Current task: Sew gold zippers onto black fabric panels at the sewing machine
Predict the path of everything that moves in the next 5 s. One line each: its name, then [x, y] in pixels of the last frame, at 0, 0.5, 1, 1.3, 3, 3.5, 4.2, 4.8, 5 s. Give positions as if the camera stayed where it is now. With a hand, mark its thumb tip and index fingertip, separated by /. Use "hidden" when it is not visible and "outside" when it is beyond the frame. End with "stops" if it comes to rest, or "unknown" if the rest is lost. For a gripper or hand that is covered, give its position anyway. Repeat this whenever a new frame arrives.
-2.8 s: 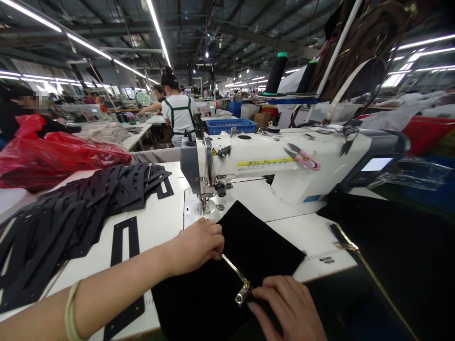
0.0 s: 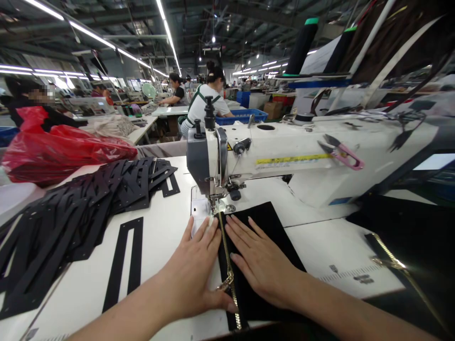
black fabric panel with gold zipper: [257, 265] [257, 268] [252, 263] [250, 267] [256, 236] [255, 249] [255, 240] [249, 224] [250, 224]
black slotted zipper trim strip: [127, 265] [131, 272] [135, 278] [161, 274] [207, 245] [219, 255] [223, 250] [222, 237] [222, 237]
right hand: [236, 250]/[225, 225] [233, 257]/[222, 229] [229, 250]/[214, 228] [231, 244]/[219, 225] [227, 244]/[222, 215] [234, 245]/[217, 223] [233, 242]/[215, 223] [232, 232]/[216, 213] [233, 231]/[217, 213]

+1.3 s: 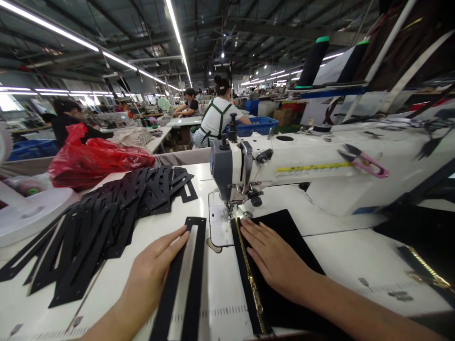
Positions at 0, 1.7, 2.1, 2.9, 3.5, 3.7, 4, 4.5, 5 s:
black fabric panel with gold zipper: [274, 273] [277, 242] [277, 255] [277, 246] [270, 229] [271, 230] stops
black slotted zipper trim strip: [186, 275] [223, 252] [238, 261] [243, 256] [242, 244] [242, 244] [242, 244] [243, 247] [244, 248]
left hand: [175, 252]/[191, 234] [224, 244]/[236, 231] [229, 240]/[240, 235] [230, 236]/[240, 231] [235, 224]/[242, 220] [236, 224]/[241, 219] [236, 225]/[242, 220] [236, 224]/[241, 220] [235, 228]/[241, 221]
right hand: [252, 249]/[239, 229] [249, 249]/[242, 219] [255, 249]/[237, 227] [254, 247]/[235, 227] [252, 237]/[235, 218] [253, 236]/[236, 218] [253, 238]/[236, 218] [251, 237]/[236, 219] [254, 240]/[235, 220]

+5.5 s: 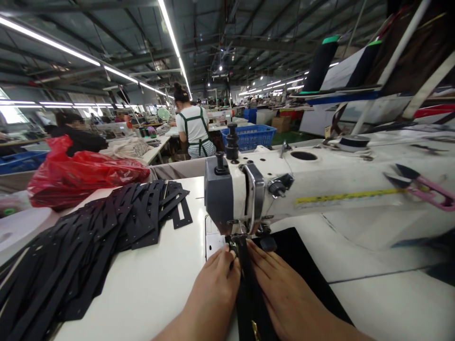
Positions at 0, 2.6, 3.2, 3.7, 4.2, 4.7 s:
black fabric panel with gold zipper: [288, 282] [289, 269] [280, 255] [279, 254] [281, 253] [282, 250]
black slotted zipper trim strip: [248, 294] [248, 274] [241, 256] [241, 262] [245, 262] [246, 261]
left hand: [241, 271]/[246, 262] [238, 268]/[244, 259] [225, 267]/[240, 258] [227, 267]/[238, 265] [240, 275]/[246, 270] [241, 272]/[246, 269]
right hand: [263, 287]/[236, 257] [261, 302]/[242, 291] [251, 282]/[243, 281] [250, 254]/[243, 261] [255, 254]/[248, 255] [257, 252]/[249, 253]

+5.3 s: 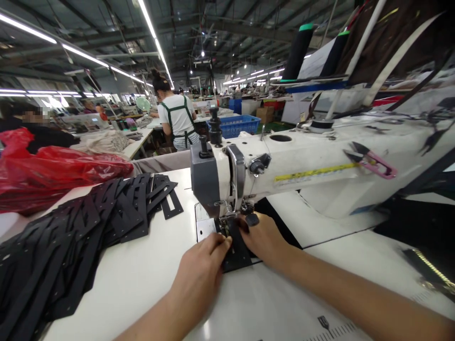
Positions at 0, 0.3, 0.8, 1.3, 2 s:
black fabric panel with gold zipper: [264, 229] [265, 233] [265, 229] [262, 221] [260, 213]
black slotted zipper trim strip: [232, 241] [229, 239] [231, 238] [229, 230] [228, 224]
left hand: [217, 256]/[230, 245] [225, 266]/[235, 261] [227, 261]/[234, 259] [225, 246]/[232, 245] [219, 242]/[225, 237]
right hand: [239, 227]/[237, 231] [250, 281]/[231, 274] [248, 271]/[233, 268] [243, 251]/[231, 257] [244, 236]/[232, 231]

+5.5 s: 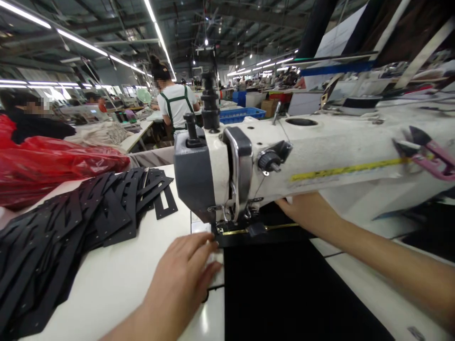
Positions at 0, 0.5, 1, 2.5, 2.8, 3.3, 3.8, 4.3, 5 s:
black fabric panel with gold zipper: [281, 277] [280, 285] [276, 275] [274, 273] [275, 269] [266, 268] [254, 302] [270, 324] [279, 279]
black slotted zipper trim strip: [262, 230] [271, 225] [273, 225] [268, 221] [268, 219] [256, 227] [240, 280] [260, 265] [253, 248]
left hand: [221, 260]/[226, 255] [210, 239]/[216, 240] [216, 249]/[224, 246] [216, 240]/[219, 245] [214, 236]/[218, 244] [212, 249]/[219, 249] [217, 299]/[229, 281] [243, 274]/[250, 262] [220, 253]/[234, 255]

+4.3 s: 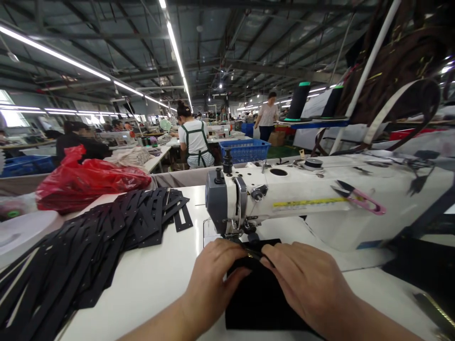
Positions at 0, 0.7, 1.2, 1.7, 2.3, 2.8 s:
black fabric panel with gold zipper: [259, 289] [270, 273] [273, 286] [273, 285] [267, 282] [267, 285]
black slotted zipper trim strip: [256, 256] [253, 250] [239, 281] [239, 283] [240, 280] [243, 285]
left hand: [246, 267]/[250, 257] [231, 251]/[240, 254] [225, 284]/[236, 280] [225, 272]/[234, 273] [225, 271]/[228, 256] [226, 271]/[237, 258]

